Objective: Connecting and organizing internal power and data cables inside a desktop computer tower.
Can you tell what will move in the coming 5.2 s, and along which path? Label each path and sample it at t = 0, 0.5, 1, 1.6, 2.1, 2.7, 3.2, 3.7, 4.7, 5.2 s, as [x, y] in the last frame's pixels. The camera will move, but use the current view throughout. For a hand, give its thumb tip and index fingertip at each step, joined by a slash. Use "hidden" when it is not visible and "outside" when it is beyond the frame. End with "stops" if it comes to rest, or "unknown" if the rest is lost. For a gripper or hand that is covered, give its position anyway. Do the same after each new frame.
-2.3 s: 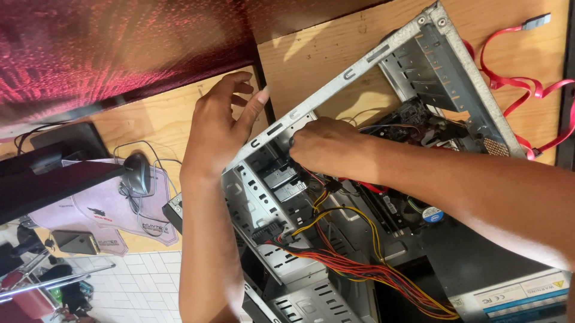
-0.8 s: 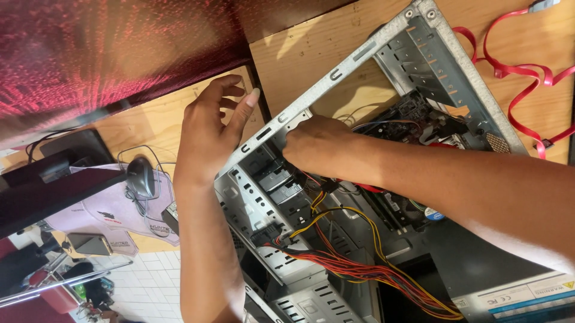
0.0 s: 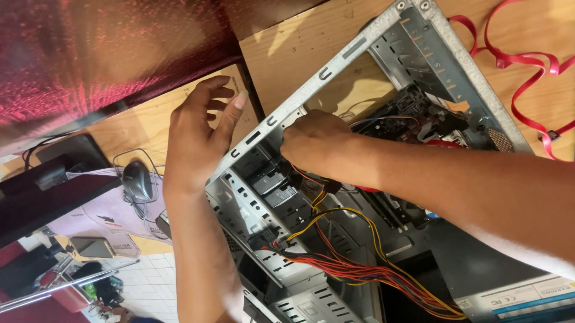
open desktop computer tower: [377, 211] [374, 208] [373, 209] [373, 209] [372, 210] [347, 208] [326, 217] [322, 219] [332, 214] [330, 215]
multicolored power cable bundle: [346, 265] [342, 265] [339, 264] [338, 265] [339, 265] [337, 263] [341, 251] [329, 256] [331, 254] [333, 253]
right hand: [285, 143]/[303, 158] [284, 146]/[301, 160] [282, 149]/[299, 161] [281, 151]/[296, 162] [280, 153]/[295, 163] [320, 155]/[318, 156] [341, 158]/[345, 159] [312, 150]/[340, 142] [314, 154]/[334, 139] [342, 157]/[341, 162]

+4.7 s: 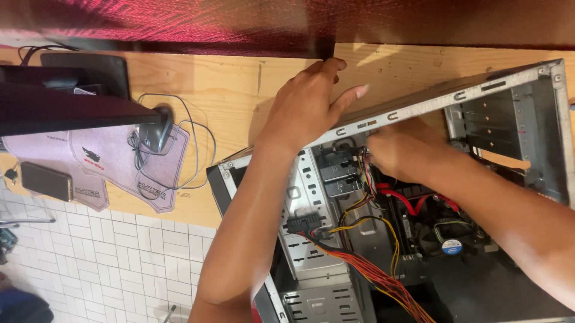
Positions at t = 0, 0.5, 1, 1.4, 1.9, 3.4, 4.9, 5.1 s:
right hand: [370, 163]/[391, 156] [393, 174]/[387, 178] [388, 170]/[380, 169] [372, 172]/[383, 176] [360, 156]/[376, 164] [368, 166]/[380, 169] [372, 165]/[384, 169] [373, 178]/[389, 168]

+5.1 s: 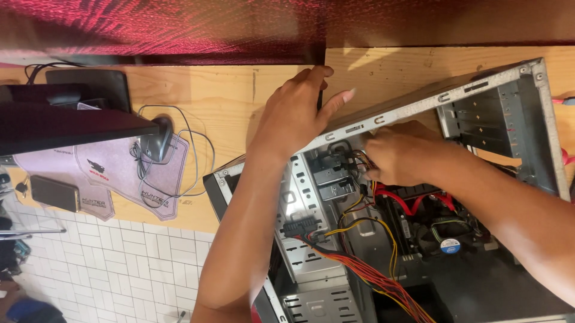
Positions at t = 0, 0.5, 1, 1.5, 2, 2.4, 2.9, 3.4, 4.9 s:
right hand: [369, 178]/[385, 168] [365, 180]/[383, 165] [371, 175]/[382, 163] [360, 155]/[381, 153] [357, 157]/[376, 168] [369, 154]/[377, 170] [364, 150]/[372, 167] [371, 159]/[376, 169] [361, 170]/[378, 164]

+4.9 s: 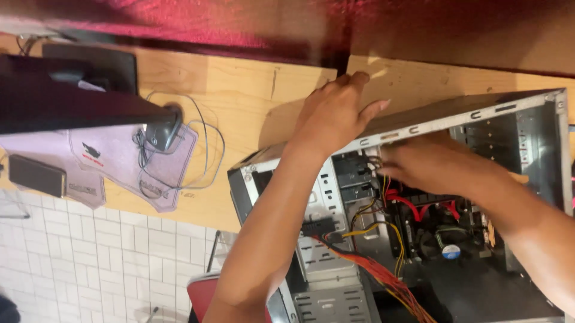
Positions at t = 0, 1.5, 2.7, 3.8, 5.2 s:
open desktop computer tower: [413, 224] [409, 270] [420, 267] [420, 267] [421, 262]
multicolored power cable bundle: [364, 261] [381, 224] [385, 242] [380, 263] [377, 263]
red SATA data cable: [416, 212] [423, 201] [404, 215] [454, 224] [435, 245]
left hand: [386, 105]/[366, 82] [368, 92]/[364, 82] [396, 239]/[398, 228] [358, 214]/[356, 210] [341, 129]/[313, 120]
right hand: [382, 175]/[398, 171] [459, 214]/[461, 204] [402, 203]/[392, 201] [515, 196]/[516, 180] [467, 204]/[463, 195]

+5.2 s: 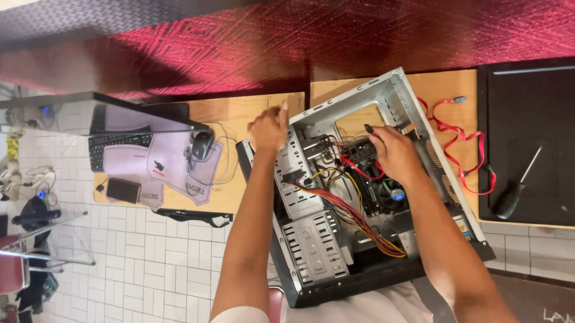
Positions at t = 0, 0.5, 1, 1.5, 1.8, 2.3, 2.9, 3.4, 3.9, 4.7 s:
open desktop computer tower: [361, 190] [356, 183] [355, 178] [353, 174] [353, 175] [354, 175] [354, 176] [354, 174] [347, 178] [348, 188]
red SATA data cable: [364, 173] [357, 162] [356, 155] [353, 153] [351, 156] [347, 155] [346, 157] [347, 155] [347, 131] [347, 131]
wavy red SATA data cable: [431, 117] [431, 117] [431, 117] [431, 117] [431, 117] [431, 117] [431, 117] [431, 117] [431, 117] [460, 99]
left hand: [287, 106]/[279, 111] [282, 108]/[280, 118] [280, 108]/[278, 118] stops
right hand: [370, 138]/[368, 134] [355, 141]/[349, 133] [346, 128]/[339, 131] [341, 130]/[337, 134] [336, 134]/[335, 139] [330, 135]/[330, 141] [334, 140]/[339, 146] [327, 137]/[333, 141] [334, 135]/[329, 131] [458, 118]/[464, 121]

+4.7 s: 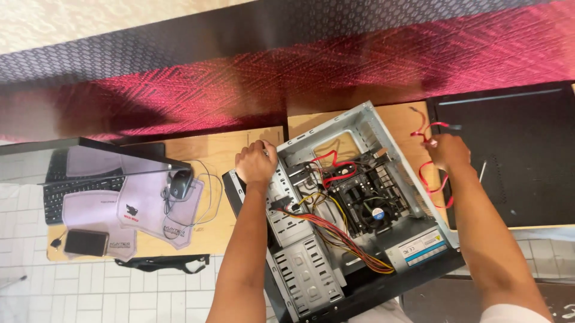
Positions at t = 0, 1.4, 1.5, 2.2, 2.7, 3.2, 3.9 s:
open desktop computer tower: [340, 215] [333, 216] [334, 213] [344, 201] [353, 190] [357, 177] [357, 177]
multicolored power cable bundle: [330, 226] [330, 226] [330, 226] [330, 226] [330, 226] [330, 226] [332, 184]
red SATA data cable with metal clip: [431, 161] [368, 231] [367, 228] [345, 229] [350, 227] [358, 217] [351, 202]
wavy red SATA data cable: [420, 128] [404, 153] [404, 153] [404, 153] [404, 153] [404, 153] hidden
left hand: [264, 145]/[263, 151] [356, 276]/[353, 236] [370, 289]/[360, 249] [351, 265]/[350, 262] [347, 256]/[347, 254] [326, 225]/[327, 225] [307, 176]/[309, 181]
right hand: [423, 144]/[427, 146] [381, 214]/[379, 210] [382, 203]/[378, 197] [333, 189]/[337, 192] [341, 185]/[347, 189] [342, 184]/[347, 189] [355, 168]/[360, 167]

